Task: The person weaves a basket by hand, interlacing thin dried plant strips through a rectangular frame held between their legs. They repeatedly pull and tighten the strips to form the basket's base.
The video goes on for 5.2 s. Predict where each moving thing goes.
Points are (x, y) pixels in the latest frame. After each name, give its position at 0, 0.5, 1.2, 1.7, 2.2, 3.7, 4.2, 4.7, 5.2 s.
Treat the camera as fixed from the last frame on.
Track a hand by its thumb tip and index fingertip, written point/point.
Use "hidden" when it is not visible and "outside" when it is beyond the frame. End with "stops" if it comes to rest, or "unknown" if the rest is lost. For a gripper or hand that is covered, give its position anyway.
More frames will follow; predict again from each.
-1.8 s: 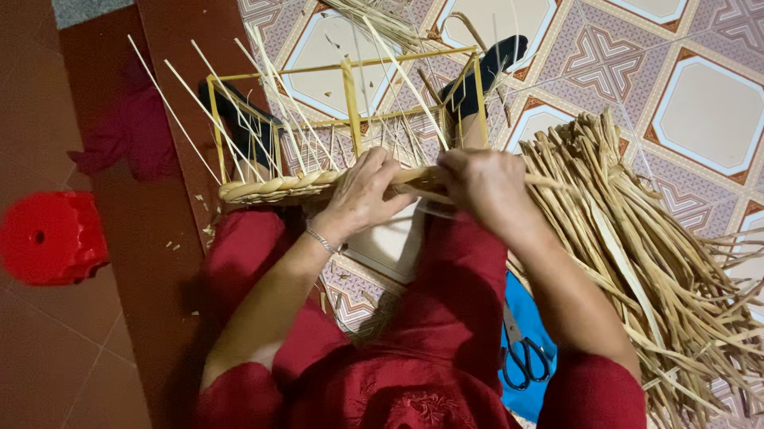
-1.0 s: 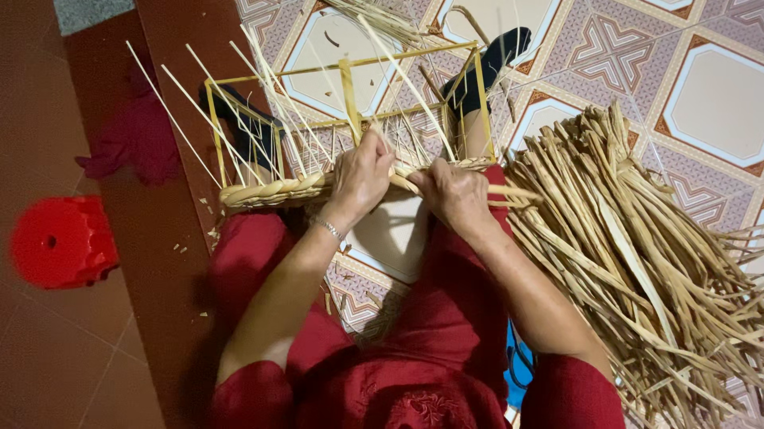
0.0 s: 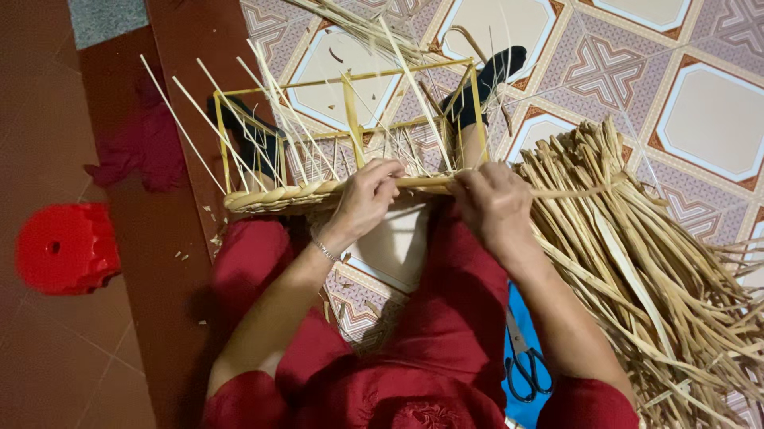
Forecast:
rectangular basket frame with woven base: (355, 141) (345, 142) (344, 154) (337, 145) (351, 142) (346, 142) (347, 142) (367, 142) (379, 140)
long dried plant strip: hidden hidden hidden hidden hidden (581, 206) (572, 238) (559, 183) (588, 212)
left hand: (392, 182)/(403, 174) (420, 186)/(401, 190) (407, 201)/(405, 191) (397, 172)/(393, 170) (393, 172)/(388, 167) (400, 188)/(400, 192) (410, 160)/(416, 136) (418, 160)/(411, 157) (440, 191)/(439, 167)
right hand: (453, 183)/(462, 178) (434, 185)/(431, 174) (446, 196)/(457, 189) (430, 194)/(449, 198) (531, 195)/(541, 192) (420, 186)/(429, 187) (433, 190)/(438, 186) (447, 195)/(452, 179) (452, 192)/(456, 181)

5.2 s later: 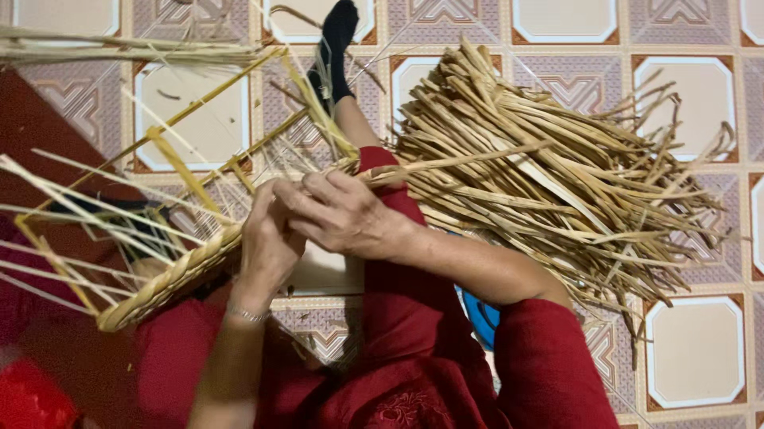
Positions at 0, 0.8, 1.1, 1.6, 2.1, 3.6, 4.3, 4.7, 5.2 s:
rectangular basket frame with woven base: (209, 197) (195, 199) stops
long dried plant strip: (442, 162) (446, 204) (454, 210) (451, 195) (458, 213) (467, 114) (463, 158) (434, 254) (400, 251)
left hand: (310, 207)/(297, 185) (296, 201)/(291, 198) (291, 180)/(272, 161) (285, 187)/(289, 170) (285, 187)/(299, 182) (309, 183)/(299, 174) (299, 167)/(291, 167) (304, 163)/(291, 165) (298, 164)/(287, 169)
right hand: (307, 210)/(303, 198) (304, 184)/(328, 171) (326, 195)/(341, 192) (338, 197)/(329, 185) (347, 200)/(341, 192) (336, 159)/(345, 149) (327, 183)/(344, 174) (356, 240)/(346, 220) (357, 169)/(352, 154)

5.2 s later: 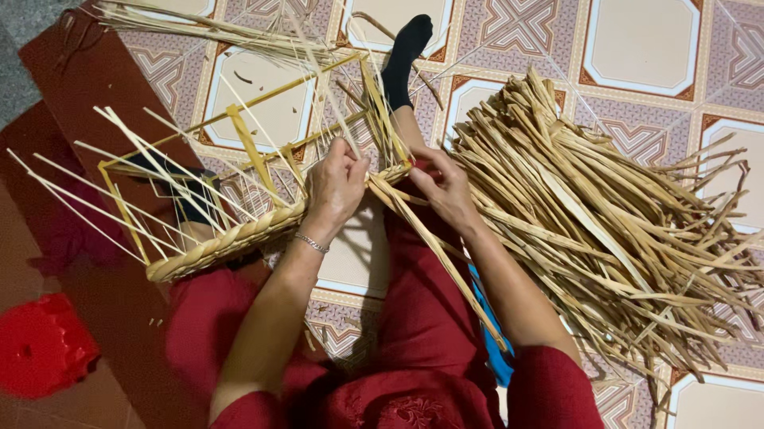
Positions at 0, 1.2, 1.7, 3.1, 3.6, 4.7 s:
long dried plant strip: (444, 260) (442, 261) (490, 174) (503, 183) hidden (452, 260)
left hand: (364, 157)/(353, 160) (371, 162)/(355, 136) (365, 163)/(370, 159) (383, 195)/(388, 162) (392, 187)/(396, 165) (378, 155)/(369, 156)
right hand: (417, 173)/(415, 158) (431, 145)/(438, 151) (398, 220)/(402, 190) (420, 187)/(416, 167) (422, 177)/(424, 173) (406, 182)/(410, 195)

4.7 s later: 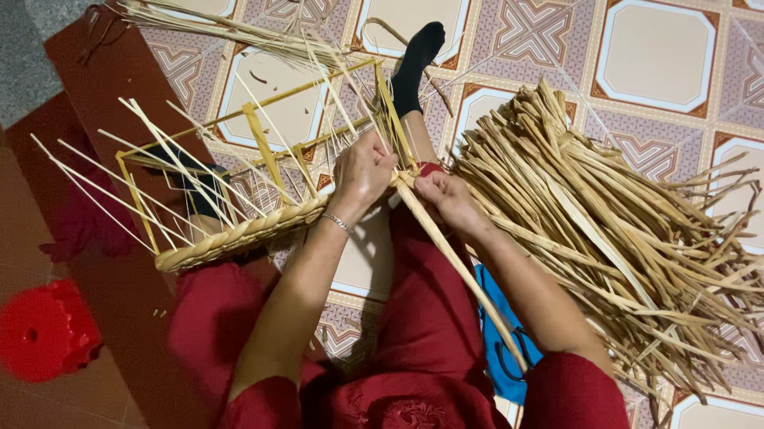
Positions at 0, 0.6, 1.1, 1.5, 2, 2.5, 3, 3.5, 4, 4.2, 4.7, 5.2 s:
rectangular basket frame with woven base: (273, 169) (271, 169) (274, 167) (274, 170) (284, 170) (282, 172) (285, 174) (290, 165) (284, 165) (285, 161) (295, 162) (272, 165)
long dried plant strip: (460, 265) (437, 271) (482, 83) (470, 75) (391, 101) (356, 58) (390, 99) (406, 90) (428, 102) (489, 129) (564, 162) (536, 181)
kinked dried plant strip: hidden hidden hidden (430, 201) (440, 198) (435, 197) (431, 211) (434, 195) (430, 191) (433, 187) (440, 189) (444, 189)
left hand: (392, 155)/(383, 155) (396, 157)/(386, 141) (385, 152)/(368, 135) (416, 163)/(409, 139) (413, 157)/(405, 159) (405, 189)/(407, 159) (402, 185)/(413, 180) (358, 226)/(360, 219) (324, 210)/(329, 187) (323, 205)/(335, 185) (408, 159)/(411, 157) (397, 132)/(390, 141)
right hand: (418, 184)/(421, 196) (414, 204)/(418, 187) (428, 150)/(422, 147) (427, 150)/(418, 137) (419, 147)/(405, 137) (416, 138)/(413, 144) (449, 151)/(443, 161) (477, 132)/(464, 143) (489, 142)/(477, 142) (497, 150)/(487, 152) (553, 160)/(553, 158) (527, 172)/(524, 179)

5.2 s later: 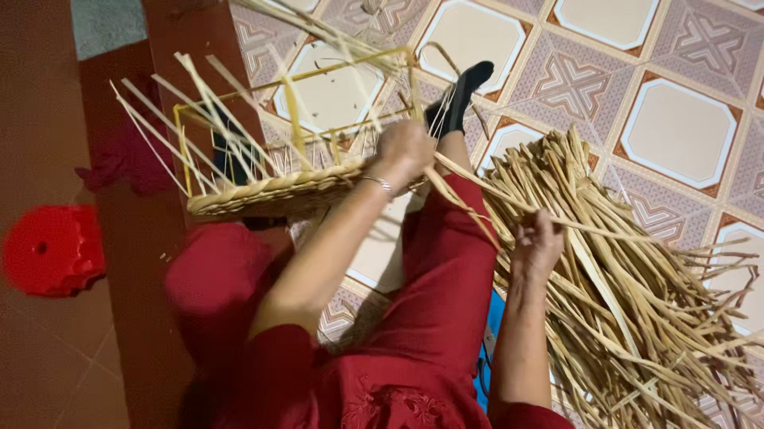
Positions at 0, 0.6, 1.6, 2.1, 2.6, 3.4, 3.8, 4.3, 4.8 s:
rectangular basket frame with woven base: (304, 141) (401, 75) (371, 135) (385, 135) (377, 144) (391, 143) stops
long dried plant strip: (549, 219) (495, 159) (461, 273) (406, 313) (318, 237) (365, 181) (366, 181) (371, 159) (317, 175)
kinked dried plant strip: (460, 205) (331, 206) (330, 279) (344, 301) (360, 326) (366, 317) (367, 321) stops
left hand: (429, 140)/(420, 148) (304, 96)/(308, 102) (297, 234)/(285, 207) (303, 202)/(302, 200) (313, 220)/(316, 199) (322, 225)/(324, 199) (321, 222)/(324, 207) (322, 208)/(322, 204) (311, 220)/(313, 209)
right hand: (542, 208)/(537, 214) (491, 161)/(493, 158) (475, 275)/(472, 269) (398, 327)/(394, 321) (364, 256)/(366, 250) (386, 212)/(393, 207) (390, 214)/(390, 209) (376, 216)/(378, 210) (390, 218)/(393, 211)

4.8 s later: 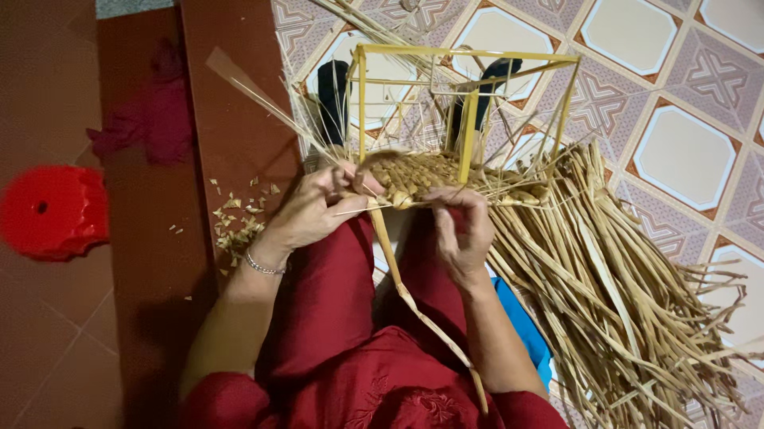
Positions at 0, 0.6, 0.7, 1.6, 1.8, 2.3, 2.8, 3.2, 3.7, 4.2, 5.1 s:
long dried plant strip: (376, 158) (417, 106) (422, 109) (416, 157) (356, 204) (359, 209) (382, 179) (412, 191) (440, 150) (473, 203) hidden
kinked dried plant strip: (415, 307) (408, 308) (409, 307) (407, 307) (408, 308) (408, 309) (407, 307) (414, 323) (410, 316) (410, 305) (422, 299)
left hand: (365, 202)/(367, 192) (352, 184)/(335, 176) (354, 189)/(335, 171) (359, 200)/(359, 190) (358, 206)/(358, 197) (359, 200)/(360, 196) (357, 197)/(363, 192) (361, 201)/(364, 186) (364, 202)/(362, 194) (382, 219)/(381, 205) (392, 188)/(392, 183)
right hand: (439, 207)/(446, 199) (437, 207)/(445, 196) (442, 198)/(452, 192) (406, 193)/(426, 196) (424, 178)/(432, 179) (386, 213)/(415, 181) (463, 220)/(465, 216) (364, 215)/(373, 186) (383, 230)/(380, 219) (401, 198)/(409, 191) (403, 235)/(393, 235)

